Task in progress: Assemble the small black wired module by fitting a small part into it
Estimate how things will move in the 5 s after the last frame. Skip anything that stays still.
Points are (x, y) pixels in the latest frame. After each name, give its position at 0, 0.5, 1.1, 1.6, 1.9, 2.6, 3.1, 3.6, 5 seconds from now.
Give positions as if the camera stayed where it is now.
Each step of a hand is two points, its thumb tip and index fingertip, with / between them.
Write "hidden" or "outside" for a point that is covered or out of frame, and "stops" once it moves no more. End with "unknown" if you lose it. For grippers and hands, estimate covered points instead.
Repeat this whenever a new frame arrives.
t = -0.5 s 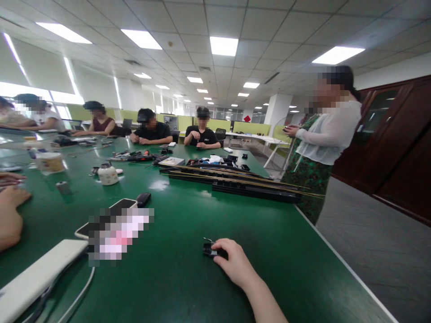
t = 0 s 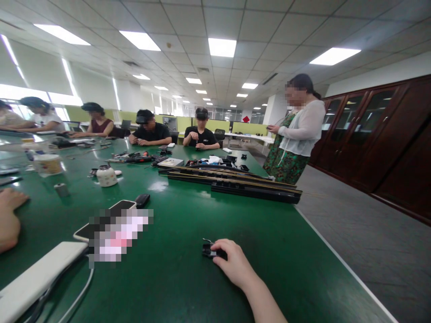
small gray part: hidden hidden hidden hidden hidden hidden hidden (222, 238) (236, 228)
right hand: (216, 259)/(210, 251) (215, 257)/(212, 252) (214, 257)/(209, 249) (215, 259)/(210, 252) (215, 259)/(211, 252) (214, 257)/(212, 249) (219, 249)/(217, 242) (221, 241)/(222, 234) (238, 229)/(237, 226)

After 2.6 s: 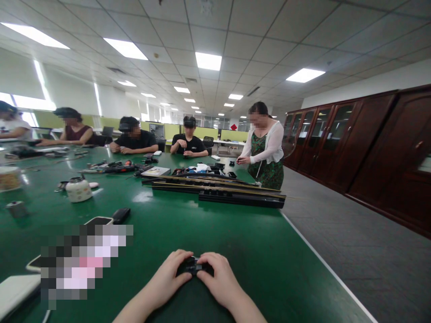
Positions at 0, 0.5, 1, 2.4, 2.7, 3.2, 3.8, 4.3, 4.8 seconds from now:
small gray part: hidden hidden (207, 251) (222, 239) (224, 238) (225, 238) (226, 238) (225, 238) (222, 237)
right hand: (199, 274)/(197, 265) (204, 264)/(202, 257) (207, 255)/(208, 247) (224, 240)/(224, 237) (227, 239)/(226, 237) (228, 239)/(227, 236) (228, 239)/(227, 238) (229, 239)/(228, 237) (224, 240)/(224, 235)

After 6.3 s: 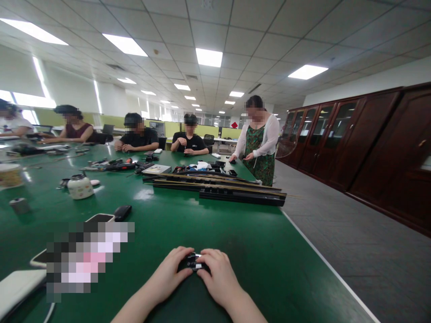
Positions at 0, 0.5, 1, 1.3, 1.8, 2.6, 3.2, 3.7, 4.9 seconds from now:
right hand: (201, 271)/(195, 263) (201, 272)/(197, 264) (203, 274)/(198, 259) (205, 273)/(201, 254) stops

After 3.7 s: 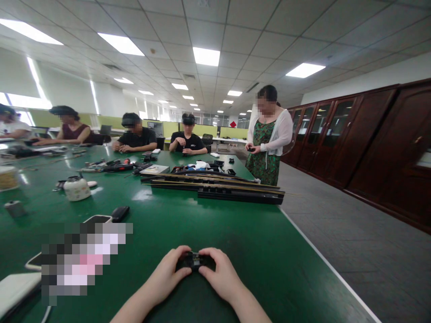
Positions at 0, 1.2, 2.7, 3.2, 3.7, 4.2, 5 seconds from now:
right hand: (203, 270)/(199, 254) (204, 267)/(198, 255) (204, 268)/(198, 255) (200, 275)/(196, 260) (200, 275)/(196, 264) (203, 265)/(200, 257) (210, 248)/(212, 240)

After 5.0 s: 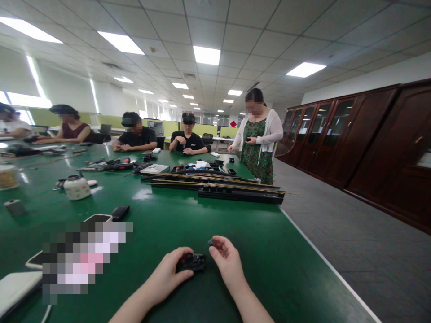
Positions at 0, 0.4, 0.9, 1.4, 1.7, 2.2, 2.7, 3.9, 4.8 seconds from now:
small gray part: (210, 242) (216, 239) (220, 236) (223, 235) (223, 235) (223, 235) (224, 234) hidden hidden
left hand: (189, 273)/(193, 254) (189, 273)/(193, 254) (190, 273)/(193, 254) (190, 272)/(193, 253) (190, 272)/(192, 254) (189, 273)/(193, 254) (189, 273)/(193, 254) (189, 275)/(194, 257) (192, 265)/(193, 242)
right hand: (209, 248)/(212, 239) (215, 242)/(217, 236) (222, 239)/(223, 233) (226, 237)/(226, 232) (226, 237)/(227, 233) (227, 237)/(227, 233) (227, 236)/(226, 233) (198, 275)/(192, 266) (204, 266)/(200, 250)

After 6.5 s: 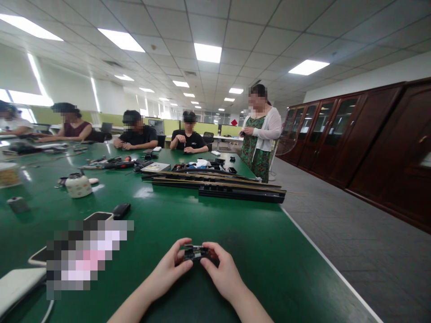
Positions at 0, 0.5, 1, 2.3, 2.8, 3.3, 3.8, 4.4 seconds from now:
small gray part: hidden hidden hidden hidden hidden hidden (205, 248) (215, 238)
right hand: (204, 260)/(202, 246) (203, 261)/(201, 246) (204, 261)/(202, 245) (201, 267)/(197, 258) (200, 267)/(197, 259) (202, 264)/(199, 256) (207, 254)/(206, 246) (214, 243)/(216, 235)

